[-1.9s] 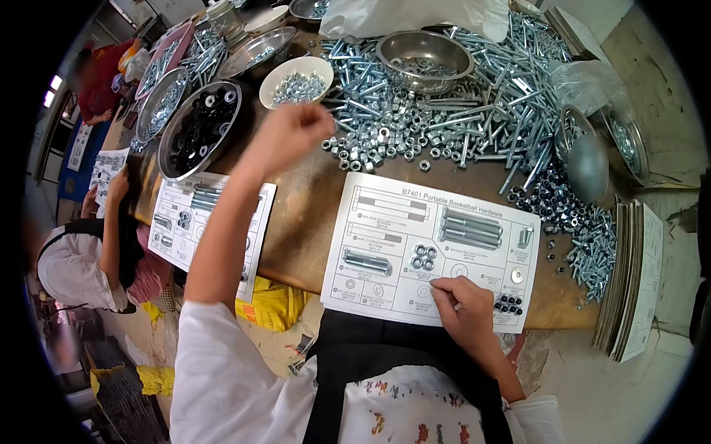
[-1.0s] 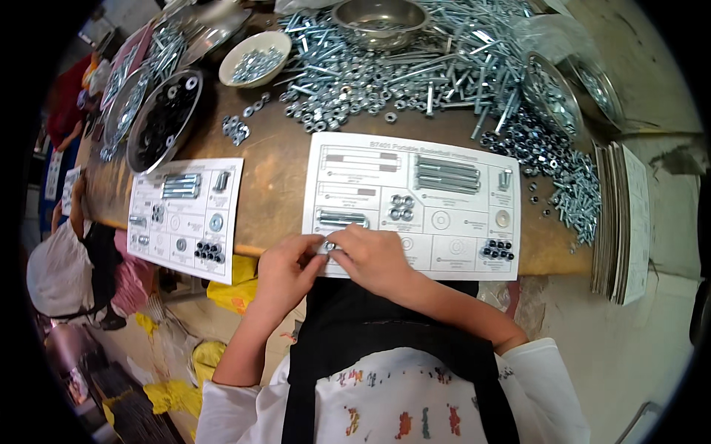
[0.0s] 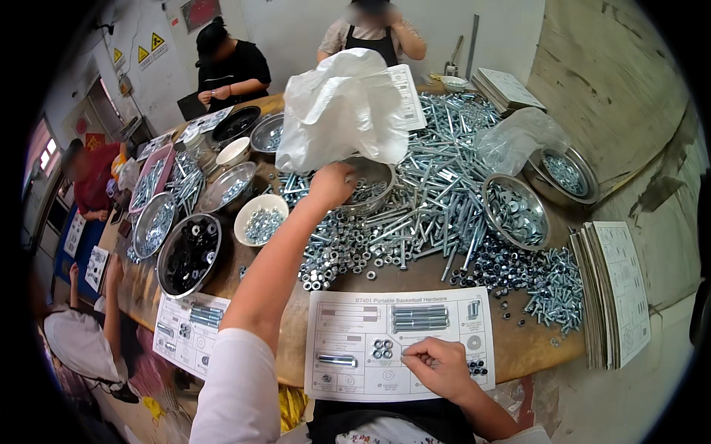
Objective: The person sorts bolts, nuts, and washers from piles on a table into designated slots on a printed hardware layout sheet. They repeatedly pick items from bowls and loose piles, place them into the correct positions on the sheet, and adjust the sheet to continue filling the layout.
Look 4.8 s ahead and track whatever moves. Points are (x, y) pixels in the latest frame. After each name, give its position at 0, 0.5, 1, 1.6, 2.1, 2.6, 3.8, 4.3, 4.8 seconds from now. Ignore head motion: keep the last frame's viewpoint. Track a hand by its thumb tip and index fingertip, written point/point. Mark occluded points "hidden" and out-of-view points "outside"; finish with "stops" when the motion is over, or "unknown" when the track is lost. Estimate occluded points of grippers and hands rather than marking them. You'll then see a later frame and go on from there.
stack of large silver washers: hidden hidden (391, 206) (419, 323) (428, 338) (437, 354) (433, 374) stops
left hand: (359, 183)/(352, 171) (361, 196)/(360, 192) (385, 199)/(387, 195) (410, 307)/(425, 302) (423, 324)/(439, 319) (431, 346)/(442, 333) (340, 159)/(341, 164) (284, 337)/(290, 337) (264, 320)/(263, 313)
right hand: (404, 358)/(407, 355) (433, 349)/(436, 346) (438, 322)/(440, 314) (424, 332)/(422, 313) (435, 342)/(440, 305) (439, 364)/(438, 327) (456, 365)/(458, 355) (502, 296)/(503, 287) (436, 303)/(434, 289)

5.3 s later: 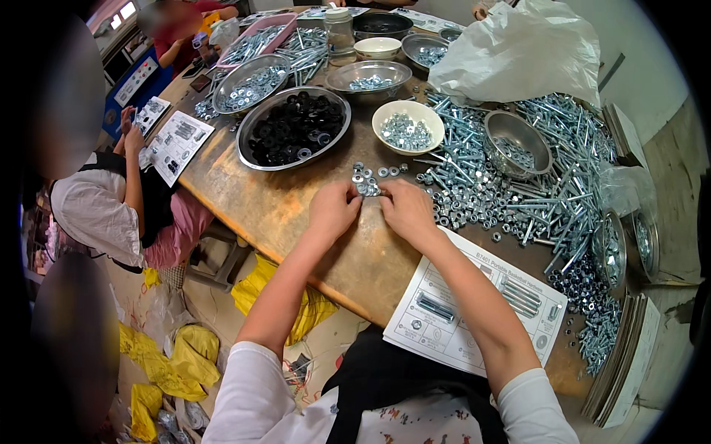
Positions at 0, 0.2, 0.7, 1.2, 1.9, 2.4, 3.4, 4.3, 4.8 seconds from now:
bunch of small silver washers: (369, 188) (361, 189) (366, 189) (362, 224) (360, 226) (362, 227) (365, 233) (370, 230) (440, 322)
left hand: (362, 200)/(353, 197) (351, 220)/(345, 221) (354, 190)/(354, 183) (358, 224)/(359, 220) (345, 199)/(346, 193) (363, 187)/(364, 179) (350, 237)/(352, 212) (363, 229)/(366, 211) (432, 320)/(443, 297)
right hand: (384, 198)/(384, 191) (375, 191)/(377, 191) (379, 194)/(378, 185) (371, 211)/(365, 208) (366, 191)/(370, 188) (370, 240)/(378, 241) (381, 251)/(386, 238) (369, 239)/(370, 229) (441, 331)/(443, 320)

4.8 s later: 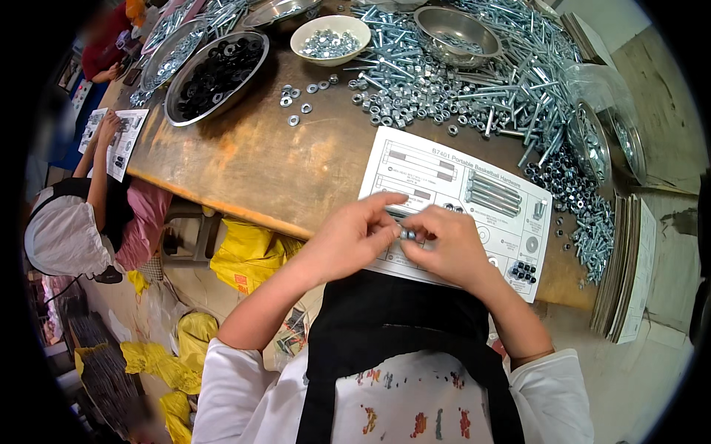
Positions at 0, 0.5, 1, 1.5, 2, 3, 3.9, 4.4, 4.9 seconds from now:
printed hardware layout sheet: (453, 213) (453, 213) (458, 224) (455, 223) (459, 225) (412, 218) (273, 199) (232, 179) (216, 176)
printed hardware layout sheet: hidden hidden hidden hidden hidden (441, 217) (381, 214) (364, 205) (357, 210)
small silver nut: (376, 240) (376, 240) (381, 241) (373, 240) (374, 241) (323, 238) (189, 218) (158, 193) (149, 182)
stack of large silver washers: hidden (489, 265) (497, 265) (492, 264) (493, 265) (448, 269) (286, 233) (232, 205) (209, 201)
bunch of small silver washers: (407, 234) (401, 247) (408, 248) (401, 248) (404, 249) (351, 247) (215, 221) (177, 195) (163, 187)
left hand: (393, 231)/(402, 203) (340, 228)/(344, 210) (335, 256)/(333, 252) (331, 254)/(329, 252) (334, 254)/(331, 254) (299, 251)/(293, 248) (174, 226)/(182, 221) (148, 199)/(152, 198) (139, 191)/(145, 186)
right hand: (408, 243)/(407, 230) (399, 254)/(402, 241) (559, 214)/(557, 208) (550, 206)/(546, 197) (547, 198)/(548, 200) (525, 195)/(526, 197) (483, 183)/(483, 183) (489, 201)/(488, 202) (496, 243)/(496, 240)

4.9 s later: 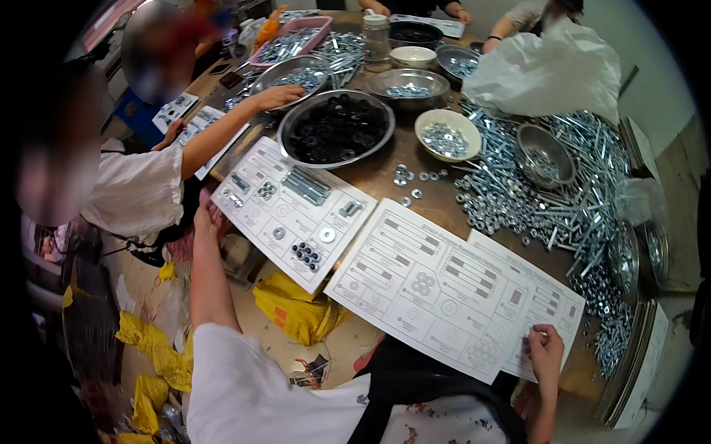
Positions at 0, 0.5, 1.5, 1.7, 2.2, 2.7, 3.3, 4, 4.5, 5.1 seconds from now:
printed hardware layout sheet: (428, 289) (423, 289) (498, 312) stops
bunch of small silver washers: (235, 201) (250, 202) (250, 202) (250, 202) (250, 202) (250, 202) (250, 202) (250, 202) hidden hidden
long silver bolts: hidden hidden hidden hidden (554, 206) (544, 207) (535, 267) (533, 281) stops
long silver bolts: hidden hidden hidden hidden (571, 214) (561, 203) (578, 266) (540, 295) (532, 292) (533, 295)
left hand: (214, 195)/(220, 193) (332, 298)/(342, 297) (434, 275)/(433, 262) (439, 281)/(439, 260) (539, 209)/(542, 199) (529, 204)/(533, 199) (523, 261)/(529, 258) (523, 280)/(530, 272) (539, 258)/(547, 249) (549, 248)/(550, 242)
right hand: (535, 336)/(535, 334) (518, 340)/(520, 331) (551, 359)/(562, 346) (549, 359)/(559, 346) (575, 231)/(575, 220) (562, 218)/(560, 218) (591, 274)/(593, 273) (553, 306)/(556, 305) (542, 314)/(543, 309) (543, 322)/(549, 312)

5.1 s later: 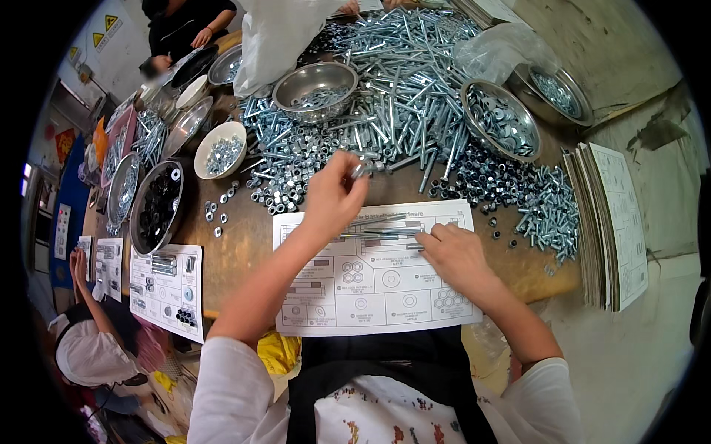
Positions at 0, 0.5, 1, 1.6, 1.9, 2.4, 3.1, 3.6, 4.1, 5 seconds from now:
long silver bolts: (383, 221) (376, 232) (399, 231) (391, 233) (390, 233) (390, 234) (397, 229) (383, 235) stops
long silver bolts: (389, 234) (378, 247) (398, 242) (391, 244) (391, 245) (390, 245) (399, 241) (384, 247) stops
single long silver bolt: (362, 169) (375, 220) (396, 221) (390, 225) (390, 224) (390, 226) (397, 221) (383, 226) stops
short silver bolt: hidden hidden hidden hidden hidden hidden hidden hidden (525, 237) (449, 229)
short silver bolt: hidden hidden hidden hidden hidden hidden (534, 233) (536, 240) (540, 247) (454, 227)
left hand: (360, 181)/(358, 175) (361, 260)/(353, 237) (385, 254)/(385, 219) (374, 258)/(369, 222) (369, 257)/(347, 218) (373, 258)/(367, 221) (404, 238)/(407, 219) (520, 239)/(527, 235) (512, 239)/(513, 229) (445, 244)/(438, 232)
right hand: (424, 253)/(422, 240) (408, 247)/(401, 225) (408, 270)/(432, 227) (419, 252)/(417, 202) (420, 258)/(433, 211) (422, 253)/(426, 203) (526, 242)/(527, 233) (528, 248)/(534, 243) (530, 249)/(534, 245) (454, 220)/(454, 215)

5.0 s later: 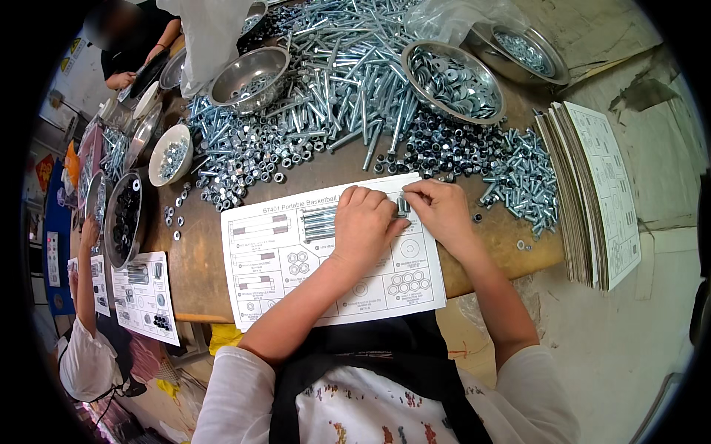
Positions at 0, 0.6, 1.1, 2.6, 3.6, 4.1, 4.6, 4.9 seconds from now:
dark lock nuts: hidden hidden (438, 182) (443, 209) (417, 246) (399, 284) stops
dark lock nuts: hidden hidden (448, 184) (460, 218) (455, 247) (416, 281) stops
left hand: (401, 223)/(392, 211) (400, 223)/(391, 211) (427, 188)/(438, 180) (438, 214)/(439, 204) (417, 258)/(420, 247) (400, 293)/(403, 277) (419, 178)/(416, 173) (425, 181)/(422, 175)
right hand: (410, 196)/(409, 191) (428, 189)/(424, 182) (453, 194)/(450, 177) (468, 228)/(472, 206) (453, 259)/(456, 251) (438, 272)/(439, 256) (484, 204)/(486, 199) (481, 218)/(483, 208)

